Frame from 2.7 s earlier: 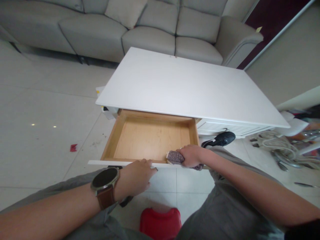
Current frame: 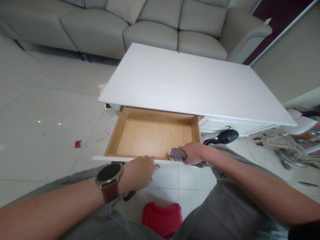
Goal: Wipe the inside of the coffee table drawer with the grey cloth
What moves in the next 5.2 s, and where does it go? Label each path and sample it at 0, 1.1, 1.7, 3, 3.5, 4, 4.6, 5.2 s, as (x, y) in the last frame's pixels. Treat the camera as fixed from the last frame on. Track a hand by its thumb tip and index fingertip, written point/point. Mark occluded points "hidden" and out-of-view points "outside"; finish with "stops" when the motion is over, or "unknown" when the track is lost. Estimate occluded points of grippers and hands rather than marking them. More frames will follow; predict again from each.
grey cloth: (179, 155) (179, 155) (179, 154) (179, 155) (184, 129) (176, 138) (174, 138) (171, 142)
wooden drawer with white front: (156, 136) (156, 136) (156, 136) (155, 135) (130, 134) stops
left hand: (151, 178)/(154, 172) (151, 178)/(154, 172) (151, 178)/(154, 172) (151, 178)/(154, 173) (161, 156)/(166, 146) (164, 138)/(165, 120) (165, 130)/(168, 129) (171, 123)/(171, 122)
right hand: (186, 162)/(180, 154) (186, 162)/(180, 154) (187, 162)/(180, 154) (186, 161)/(180, 155) (189, 130)/(186, 128) (179, 139)/(173, 133) (176, 129)/(168, 133) (171, 147)/(165, 135)

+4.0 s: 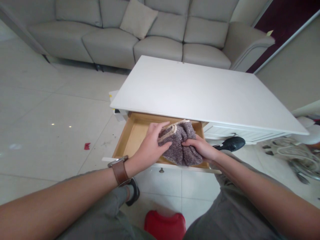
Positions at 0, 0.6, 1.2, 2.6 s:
grey cloth: (180, 143) (178, 143) (176, 146) (166, 142)
left hand: (169, 142)/(170, 125) (171, 135)/(173, 134) (176, 129)/(176, 128) (168, 132)/(164, 132)
right hand: (183, 144)/(178, 138) (181, 135)/(173, 138) (176, 151)/(170, 140) (184, 136)/(179, 126)

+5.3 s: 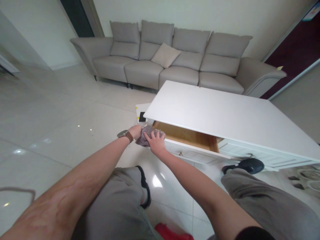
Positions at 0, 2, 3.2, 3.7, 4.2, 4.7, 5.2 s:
grey cloth: (149, 136) (201, 150) stops
left hand: (142, 135)/(143, 133) (146, 140)/(148, 138) stops
right hand: (150, 140)/(145, 133) (203, 158)/(203, 146) stops

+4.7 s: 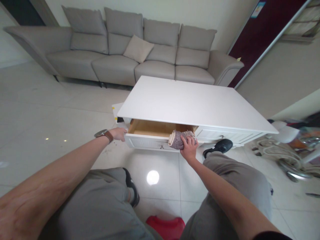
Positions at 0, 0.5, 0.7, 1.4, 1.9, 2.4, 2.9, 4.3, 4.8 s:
left hand: (123, 141)/(126, 137) (123, 141)/(126, 137) (123, 141)/(126, 137) (123, 141)/(126, 136) (123, 141)/(126, 137) (123, 141)/(126, 137) (123, 141)/(125, 137) (124, 143)/(127, 135) (128, 141)/(130, 131)

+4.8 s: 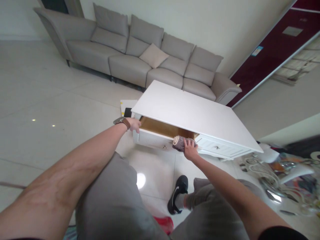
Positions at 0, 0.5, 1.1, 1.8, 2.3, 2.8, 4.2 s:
grey cloth: (182, 143) (179, 144) (172, 141) stops
left hand: (140, 135)/(141, 127) (140, 130)/(140, 126) stops
right hand: (186, 148)/(184, 139) (187, 151)/(181, 138) (181, 147)/(174, 137) stops

